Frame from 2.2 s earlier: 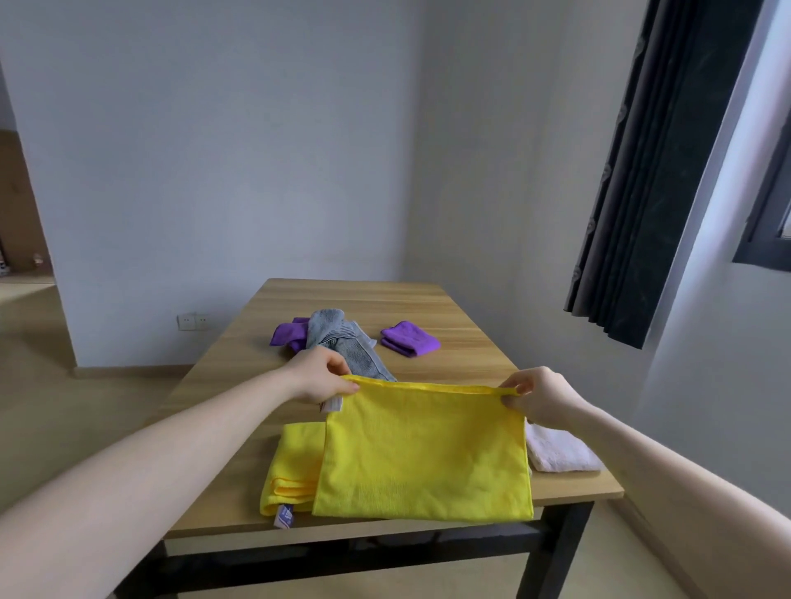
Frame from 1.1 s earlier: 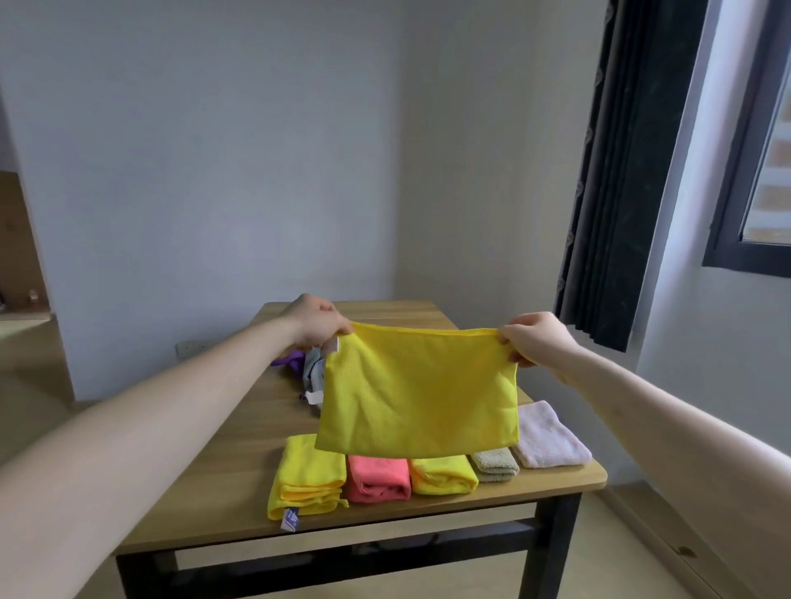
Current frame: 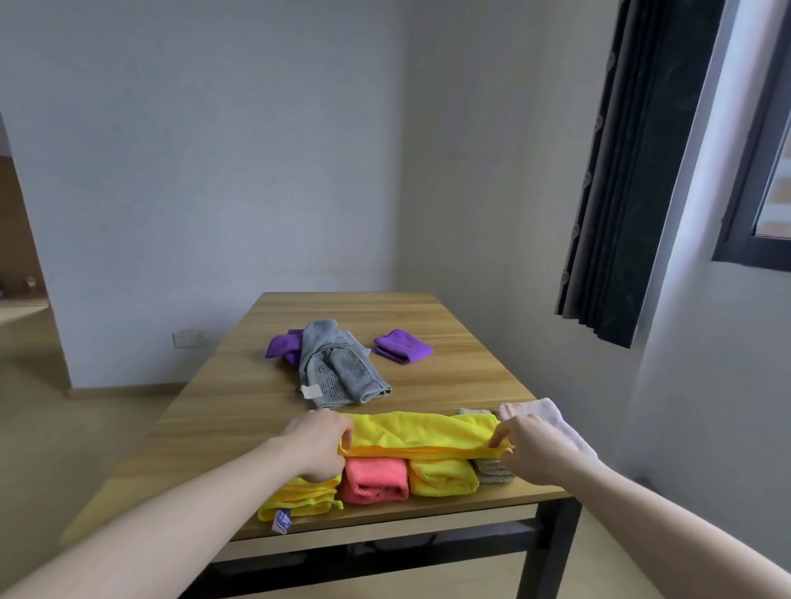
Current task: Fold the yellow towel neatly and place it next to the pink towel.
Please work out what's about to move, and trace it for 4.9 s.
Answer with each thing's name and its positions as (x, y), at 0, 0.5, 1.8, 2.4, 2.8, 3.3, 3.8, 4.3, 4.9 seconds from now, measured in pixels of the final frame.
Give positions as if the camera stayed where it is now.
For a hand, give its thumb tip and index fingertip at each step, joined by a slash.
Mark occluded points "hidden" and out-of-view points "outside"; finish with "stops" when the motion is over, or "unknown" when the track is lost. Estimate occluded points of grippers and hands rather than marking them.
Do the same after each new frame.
yellow towel: (420, 436) (433, 434) (377, 434) (372, 432) (377, 432) (373, 435) (377, 431) (280, 387) (232, 474)
left hand: (339, 453)/(350, 442) (420, 446)/(425, 409) (333, 429)/(329, 421) (326, 425)/(328, 421) (346, 424)/(319, 423) (353, 430)/(327, 397) (382, 413)/(375, 409) (263, 384)/(260, 368) (235, 453)/(235, 414)
right hand: (503, 444)/(491, 441) (486, 429)/(496, 408) (378, 402)/(383, 400) (391, 406)/(384, 398) (390, 426)/(412, 427) (391, 437)/(401, 446) (398, 430)/(404, 433) (391, 429)/(400, 433) (388, 445)/(398, 440)

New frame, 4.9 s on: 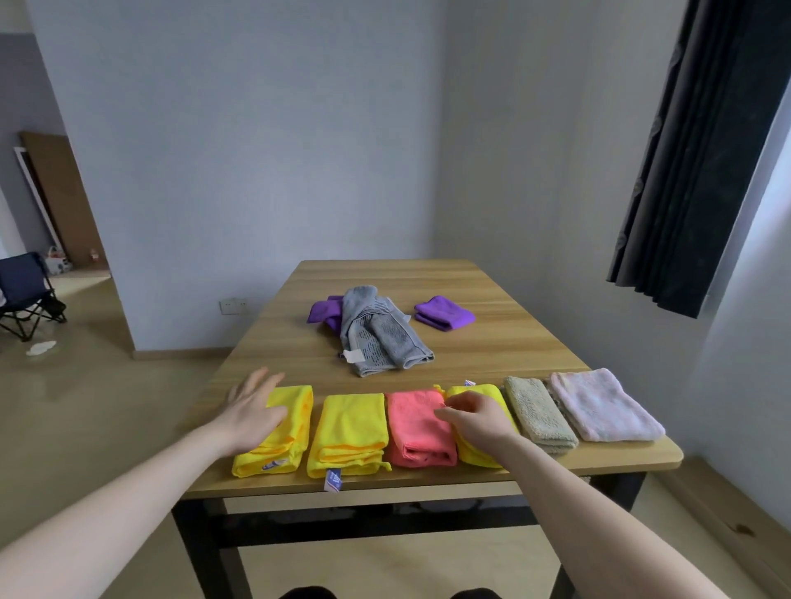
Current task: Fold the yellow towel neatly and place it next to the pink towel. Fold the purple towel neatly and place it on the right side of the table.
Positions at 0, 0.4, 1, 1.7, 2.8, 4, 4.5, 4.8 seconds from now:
purple towel: (444, 312) (444, 312) (444, 312) (444, 312) (471, 312) (476, 365) (463, 360) (443, 336)
left hand: (284, 412)/(282, 376) (332, 428)/(312, 400) (374, 374)/(351, 352) (458, 342)/(448, 333) (467, 273)/(477, 269) (470, 319)/(471, 310) (474, 286)/(469, 295) (456, 241)/(460, 248)
right hand: (434, 411)/(444, 407) (433, 420)/(441, 410) (453, 385)/(460, 369) (495, 383)/(497, 376) (506, 361)/(516, 347) (528, 269)/(526, 295) (540, 266)/(536, 291) (551, 305)/(543, 310)

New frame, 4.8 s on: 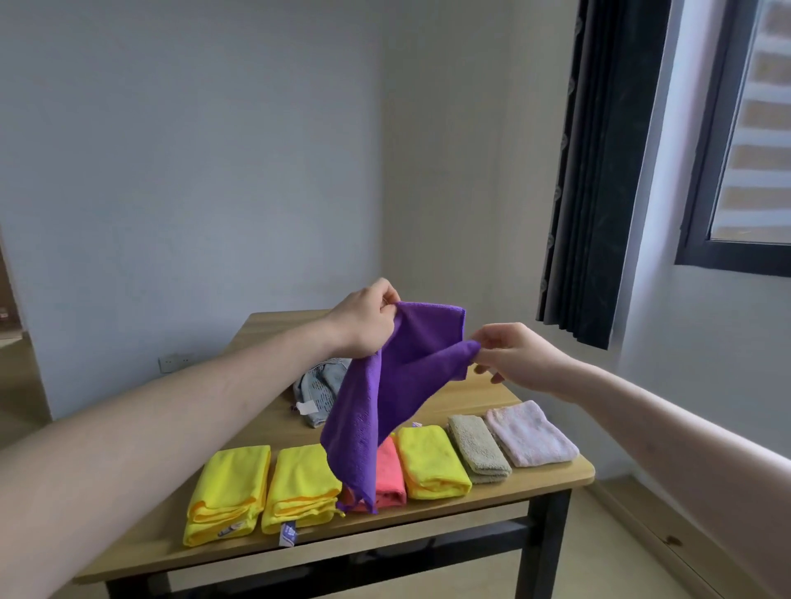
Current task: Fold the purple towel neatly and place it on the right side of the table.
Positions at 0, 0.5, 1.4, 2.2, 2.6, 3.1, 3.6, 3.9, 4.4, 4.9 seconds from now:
purple towel: (386, 383) (384, 375) (432, 403) (446, 338) (389, 394) (406, 422) (397, 407) (397, 397) (394, 428) (408, 475)
left hand: (391, 302)/(395, 307) (391, 293)/(400, 301) (424, 368)/(417, 359) (355, 236)/(351, 242) (376, 269)/(357, 277) (325, 306)/(314, 316) (328, 291)/(319, 296) (325, 287)/(324, 292) (341, 337)/(329, 347) (360, 464)/(343, 453)
right hand: (469, 351)/(464, 356) (452, 352)/(441, 347) (446, 301)/(444, 286) (489, 230)/(505, 258) (497, 253)/(488, 250) (499, 302)/(496, 297) (466, 301)/(461, 301) (462, 299)/(455, 298) (476, 352)/(467, 349) (509, 431)/(492, 437)

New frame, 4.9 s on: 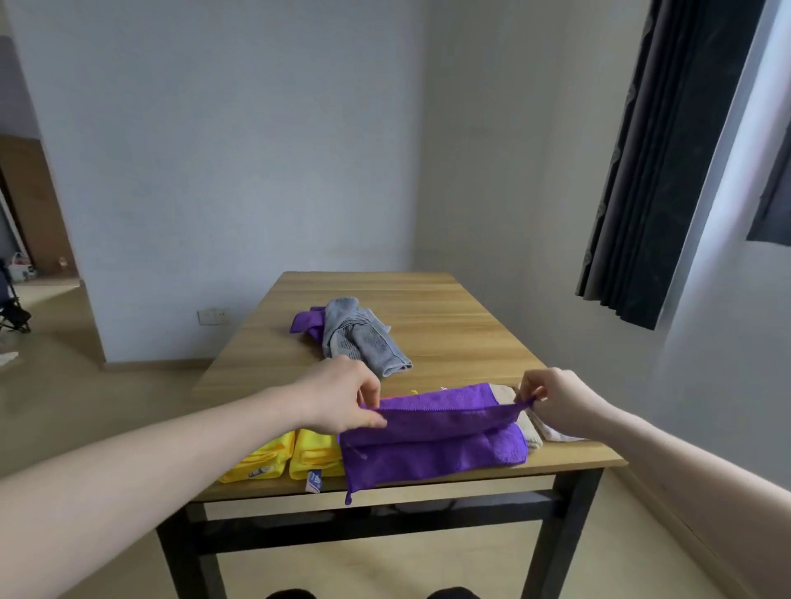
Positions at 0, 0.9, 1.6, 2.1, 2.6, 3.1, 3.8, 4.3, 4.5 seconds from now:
purple towel: (435, 438) (432, 448) (426, 428) (424, 395) (428, 431) (450, 433) (448, 431) (427, 430) (412, 431)
left hand: (388, 423)/(371, 410) (373, 406)/(373, 398) (362, 372)/(363, 375) (360, 338)/(364, 340) (360, 417)/(361, 412) (425, 447)/(429, 409) (424, 427)/(425, 401) (351, 424)/(351, 415) (352, 424)/(352, 415)
right hand: (544, 404)/(526, 409) (489, 398)/(475, 383) (493, 360)/(494, 372) (501, 339)/(483, 338) (500, 407)/(491, 416) (498, 412)/(501, 396) (500, 408)/(506, 411) (475, 378)/(479, 375) (450, 374)/(453, 372)

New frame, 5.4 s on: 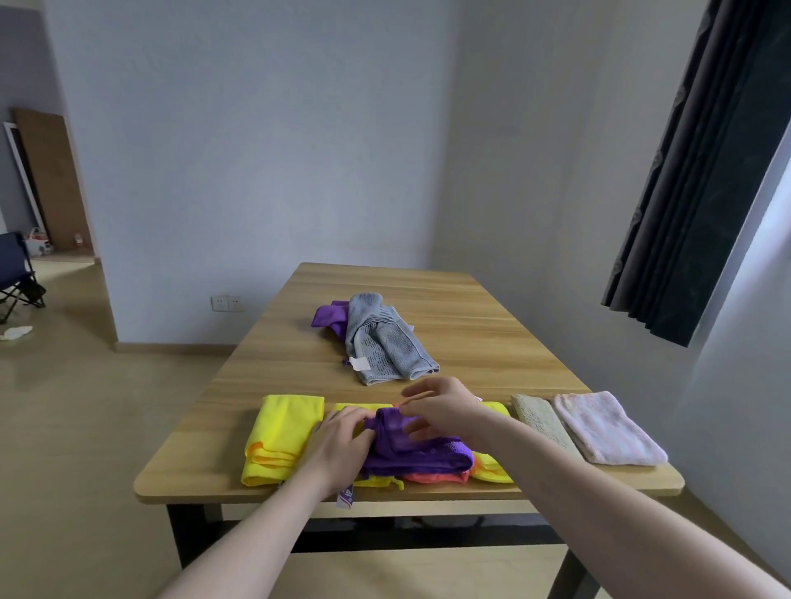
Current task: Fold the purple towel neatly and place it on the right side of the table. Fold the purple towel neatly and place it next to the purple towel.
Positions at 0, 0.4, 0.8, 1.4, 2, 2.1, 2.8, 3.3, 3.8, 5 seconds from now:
purple towel: (414, 447) (413, 443) (413, 448) (426, 424) (517, 369) (527, 357) (574, 350) (551, 374) stops
left hand: (373, 426)/(380, 421) (380, 410)/(377, 415) (394, 437)/(372, 419) (405, 411)/(387, 402) (497, 355)/(488, 345) (510, 343)/(504, 336) (562, 329)/(553, 324) (555, 351)/(542, 335) (557, 374)/(550, 373) (361, 376)/(362, 362)
right hand: (403, 413)/(402, 400) (433, 429)/(449, 399) (421, 440)/(456, 420) (450, 417)/(458, 413) (538, 385)/(545, 385) (556, 377)/(565, 380) (595, 429)/(585, 417) (594, 428)/(586, 417) (595, 428)/(585, 418) (444, 397)/(439, 379)

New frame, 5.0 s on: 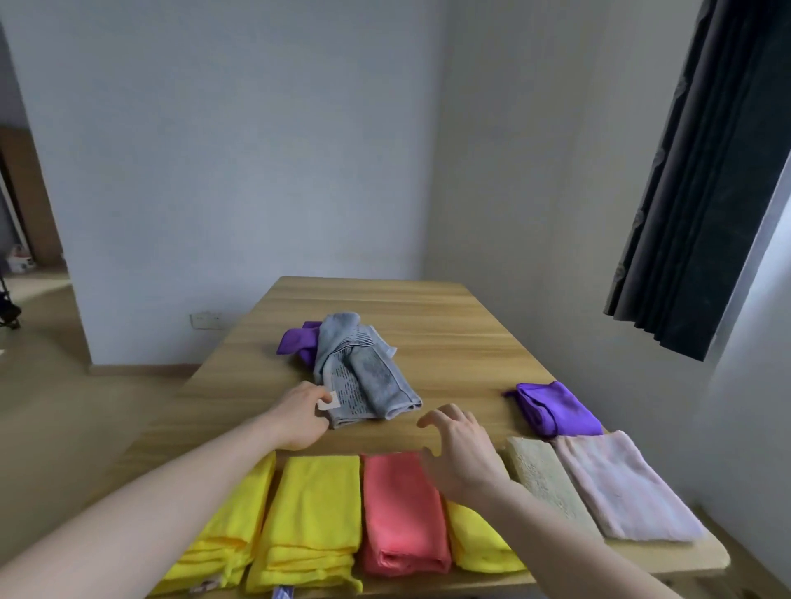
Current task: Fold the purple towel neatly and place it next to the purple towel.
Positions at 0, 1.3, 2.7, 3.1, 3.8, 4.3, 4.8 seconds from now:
purple towel: (299, 342) (289, 308) (374, 323) (394, 380) (293, 458) (418, 409) (377, 417)
left hand: (325, 419)/(328, 399) (286, 288)/(293, 275) (349, 43)/(377, 46) (324, 92)/(336, 112) (391, 151)/(422, 171) (373, 134)/(364, 163) (337, 175)/(319, 194)
right hand: (422, 448)/(417, 423) (409, 451)/(410, 444) (351, 340)/(380, 321) (476, 269)/(468, 271) (393, 289)/(408, 311) (482, 324)/(471, 342) (554, 287)/(548, 298)

